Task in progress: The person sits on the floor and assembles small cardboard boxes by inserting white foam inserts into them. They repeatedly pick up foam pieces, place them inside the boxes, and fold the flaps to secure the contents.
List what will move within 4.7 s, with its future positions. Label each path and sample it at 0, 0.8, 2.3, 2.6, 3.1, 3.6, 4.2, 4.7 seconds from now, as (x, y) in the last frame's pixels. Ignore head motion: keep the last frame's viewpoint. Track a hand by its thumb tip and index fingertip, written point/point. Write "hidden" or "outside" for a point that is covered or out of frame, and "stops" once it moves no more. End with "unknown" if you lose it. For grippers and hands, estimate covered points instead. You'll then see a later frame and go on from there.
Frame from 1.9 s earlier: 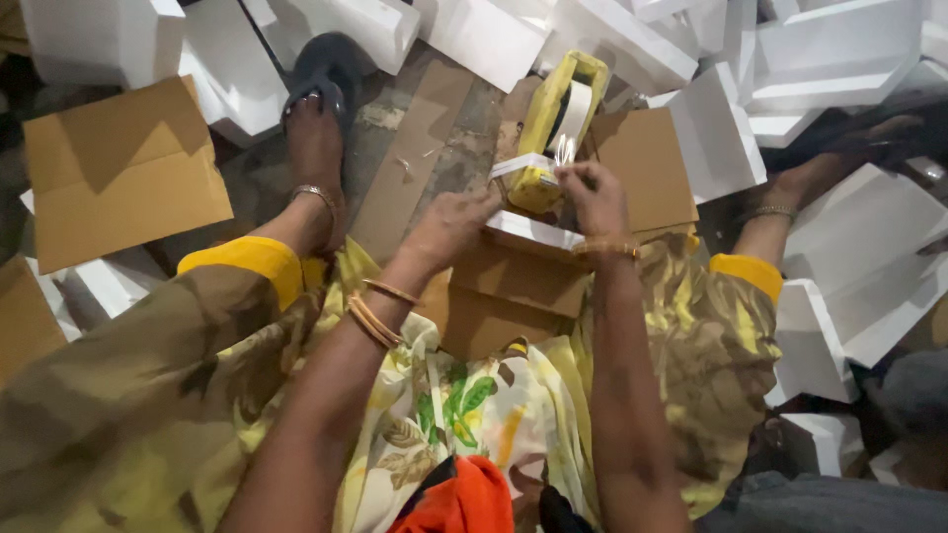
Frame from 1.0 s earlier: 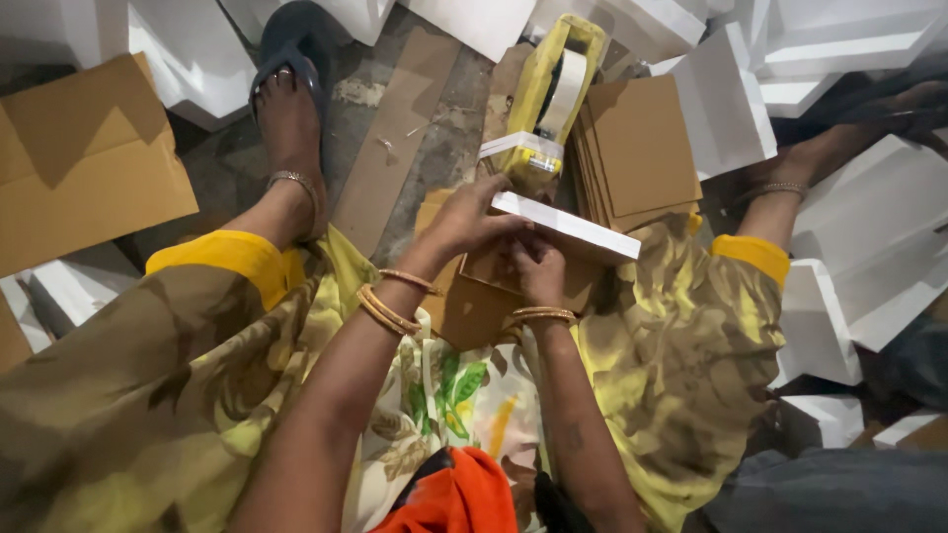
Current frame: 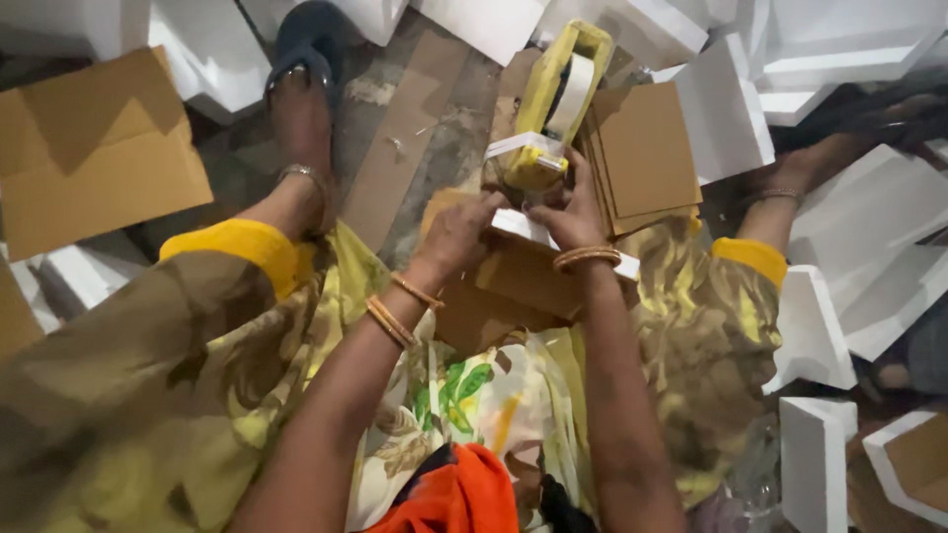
white foam corner piece lined with cardboard: (545, 264) (545, 267) (486, 230) (488, 234) (488, 227) (490, 226) (489, 230) (501, 248)
left hand: (492, 237)/(504, 204) (487, 241)/(503, 216) (506, 219)/(523, 188) (504, 232)/(523, 199) (506, 213)/(520, 185) (519, 245)/(520, 185) (502, 213)/(521, 183) (518, 240)/(536, 213)
right hand: (526, 204)/(565, 141) (551, 267)/(565, 226) (561, 283)/(570, 275) (600, 170)/(593, 165) (541, 246)/(540, 241) (557, 228)/(564, 226) (551, 189)/(575, 154) (561, 225)/(563, 213)

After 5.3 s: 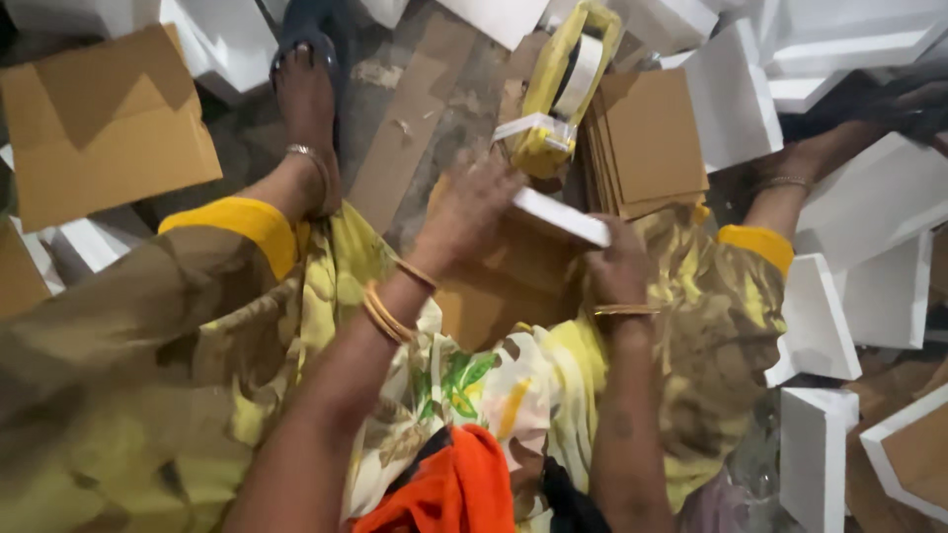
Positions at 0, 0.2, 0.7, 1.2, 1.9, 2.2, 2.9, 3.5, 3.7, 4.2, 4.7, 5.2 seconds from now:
white foam corner piece lined with cardboard: (533, 240) (543, 240) (538, 235) (566, 230) (557, 234) (555, 237) (556, 257) (551, 258) (546, 261) (554, 256) (554, 256) (576, 223)
left hand: (500, 229)/(519, 174) (479, 188)/(502, 168) (495, 201)/(508, 184) (501, 202)/(517, 166) (497, 215)/(511, 169) (494, 212)/(513, 164) (502, 230)/(516, 204) (503, 237)/(515, 210) (497, 236)/(515, 210) (506, 237)/(526, 178) (515, 244)/(509, 190) (516, 177)/(526, 168)
right hand: (592, 253)/(593, 218) (622, 256)/(611, 217) (575, 158)/(569, 160) (524, 226)/(523, 224) (561, 216)/(573, 197) (553, 168)/(577, 130) (544, 201)/(583, 139) (546, 218)/(551, 203) (558, 224)/(568, 205) (570, 268)/(572, 226) (572, 267)/(574, 222) (609, 250)/(624, 223)

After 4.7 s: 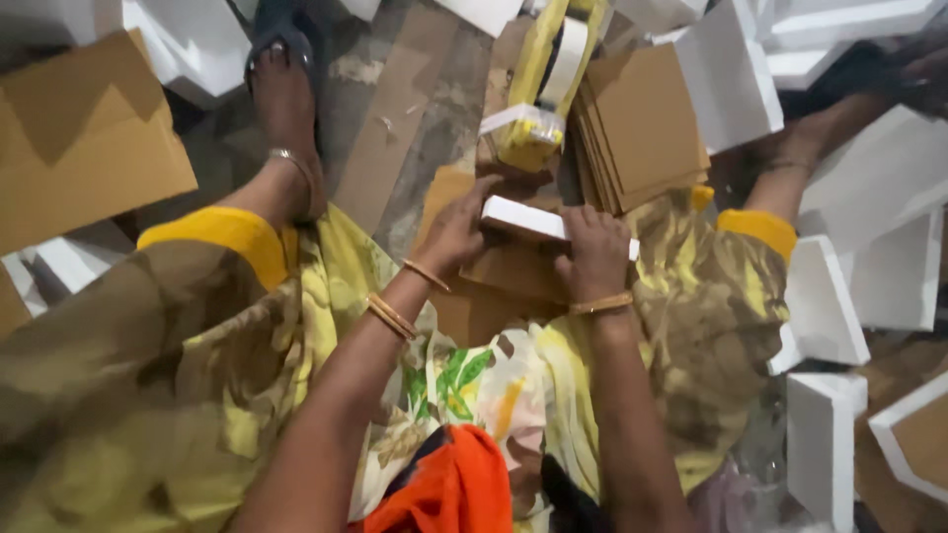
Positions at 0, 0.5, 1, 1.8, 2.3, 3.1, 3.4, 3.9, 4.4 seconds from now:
white foam corner piece lined with cardboard: (545, 244) (564, 210) (507, 108) hidden hidden hidden hidden hidden hidden
white foam corner piece: (726, 77) (726, 77) (726, 77) (726, 77) (782, 67) (465, 268) (480, 257) (490, 235) (495, 236)
brown cardboard backing sheet: hidden (473, 292) (473, 292) (503, 241) (499, 235) (486, 206) (490, 198) (494, 186) (503, 197)
left hand: (506, 234)/(497, 179) (499, 166)/(511, 156) (511, 238)/(507, 209) (505, 263)/(524, 200) (472, 211)/(477, 150) (467, 207)/(443, 195) (481, 224)/(493, 205) (497, 236)/(512, 189) (451, 159)/(449, 169)
right hand: (565, 254)/(563, 209) (600, 236)/(615, 207) (609, 228)/(616, 208) (728, 135)/(782, 96) (811, 124)/(876, 92) (536, 266)/(532, 231) (531, 250)/(565, 201) (537, 235)/(558, 212) (525, 238)/(563, 197)

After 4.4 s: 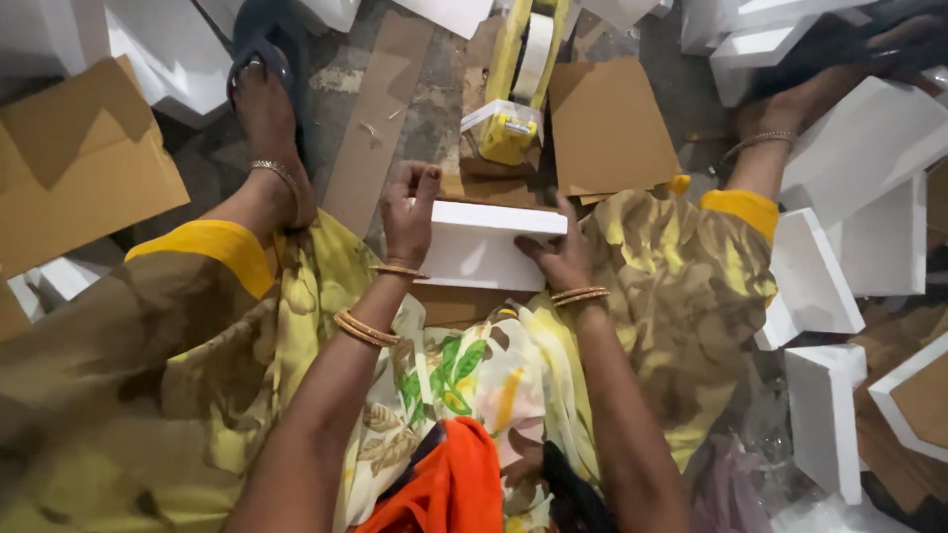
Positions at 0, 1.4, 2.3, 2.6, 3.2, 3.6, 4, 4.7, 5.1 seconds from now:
white foam corner piece: (486, 241) (485, 234) (484, 237) (545, 205) (496, 217) (492, 222) (486, 212) stops
creased brown cardboard liner: (612, 126) (626, 126) (639, 154) (466, 252) (470, 256) (478, 259) (473, 253) (475, 247) (480, 243)
brown cardboard backing sheet: (492, 203) (471, 191) hidden hidden hidden hidden (484, 184) (485, 184) hidden
left hand: (437, 170)/(437, 179) (492, 228)/(477, 200) (500, 219)/(474, 198) (491, 207)/(500, 186) (483, 228)/(478, 194) (471, 237)/(477, 201) (422, 219)/(435, 168) (435, 209)/(408, 167) (459, 208)/(463, 178)
right hand: (517, 242)/(551, 199) (618, 165)/(622, 134) (629, 246)/(630, 235) (515, 300)/(493, 270) (502, 288)/(503, 273) (543, 251)/(576, 208) (545, 220)/(550, 211) (537, 239)/(545, 205) (531, 232)/(539, 198)

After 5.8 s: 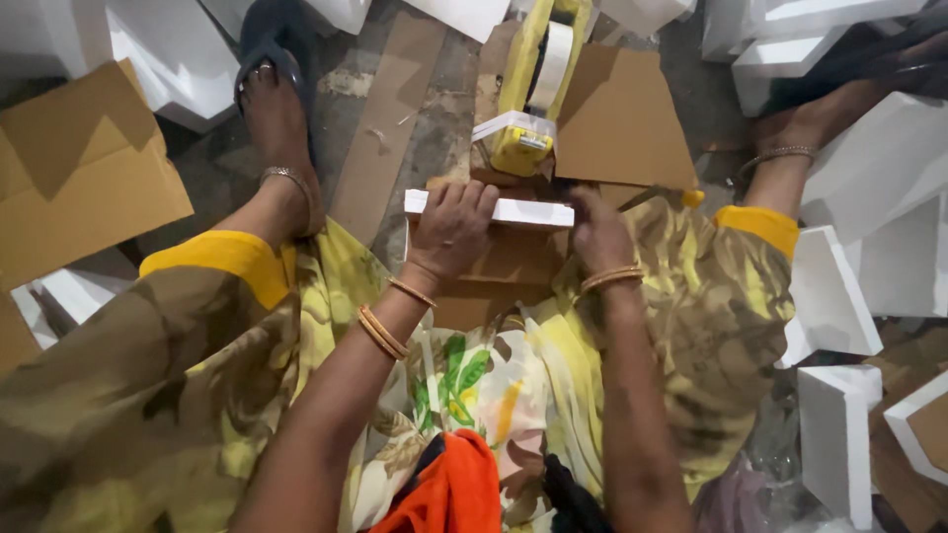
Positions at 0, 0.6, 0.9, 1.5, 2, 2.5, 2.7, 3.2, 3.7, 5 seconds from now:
creased brown cardboard liner: (496, 255) (497, 254) (500, 254) (499, 254) (496, 254) (497, 239) (499, 235) (497, 261) (498, 256) (489, 253)
creased brown cardboard liner: (622, 117) (683, 100) (644, 155) (636, 157) (710, 143) (475, 290) (489, 285) (697, 98) (671, 108) (671, 108)
left hand: (484, 215)/(491, 191) (485, 214)/(492, 191) (486, 218)/(493, 194) (487, 213)/(495, 191) (500, 226)/(490, 199) (501, 215)/(496, 193) (504, 214)/(493, 195) (483, 217)/(491, 199) (499, 227)/(495, 194) (478, 228)/(494, 191)
right hand: (586, 222)/(573, 185) (746, 160)/(753, 127) (715, 198)/(725, 173) (656, 190)/(716, 161) (731, 194)/(780, 177) (545, 287)/(535, 270) (566, 291)/(564, 266) (729, 196)/(794, 151) (495, 319)/(499, 278) (546, 235)/(554, 202)

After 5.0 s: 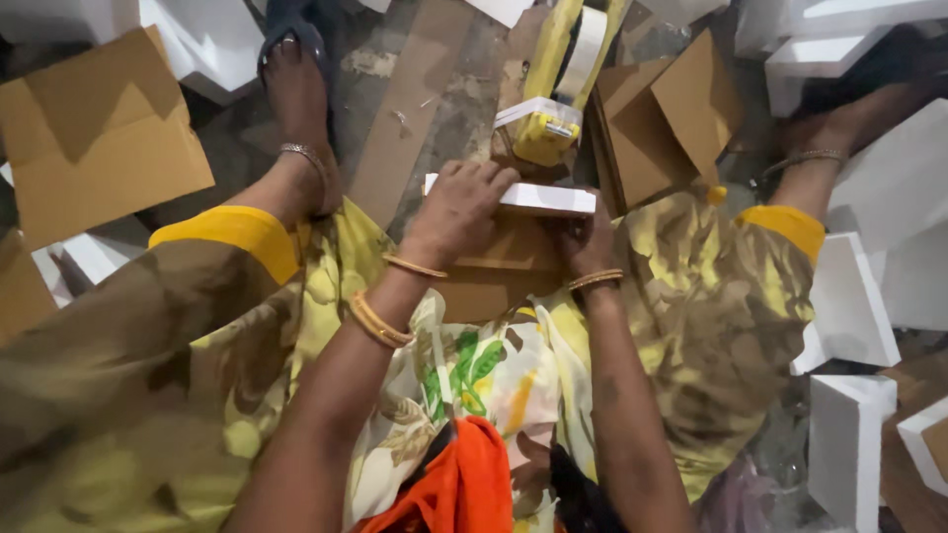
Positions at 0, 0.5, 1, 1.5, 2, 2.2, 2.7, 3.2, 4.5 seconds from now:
left hand: (494, 216)/(513, 179) (463, 232)/(428, 170) (446, 202)/(444, 172) (496, 192)/(496, 165) (492, 191)/(500, 169) (494, 191)/(501, 166) stops
right hand: (561, 226)/(571, 193) (558, 237)/(569, 193) (548, 221)/(570, 195) (556, 228)/(570, 189) (584, 233)/(586, 195) (654, 213)/(669, 187) (605, 123)/(594, 126) (576, 169)/(572, 166) (562, 168)/(579, 124)

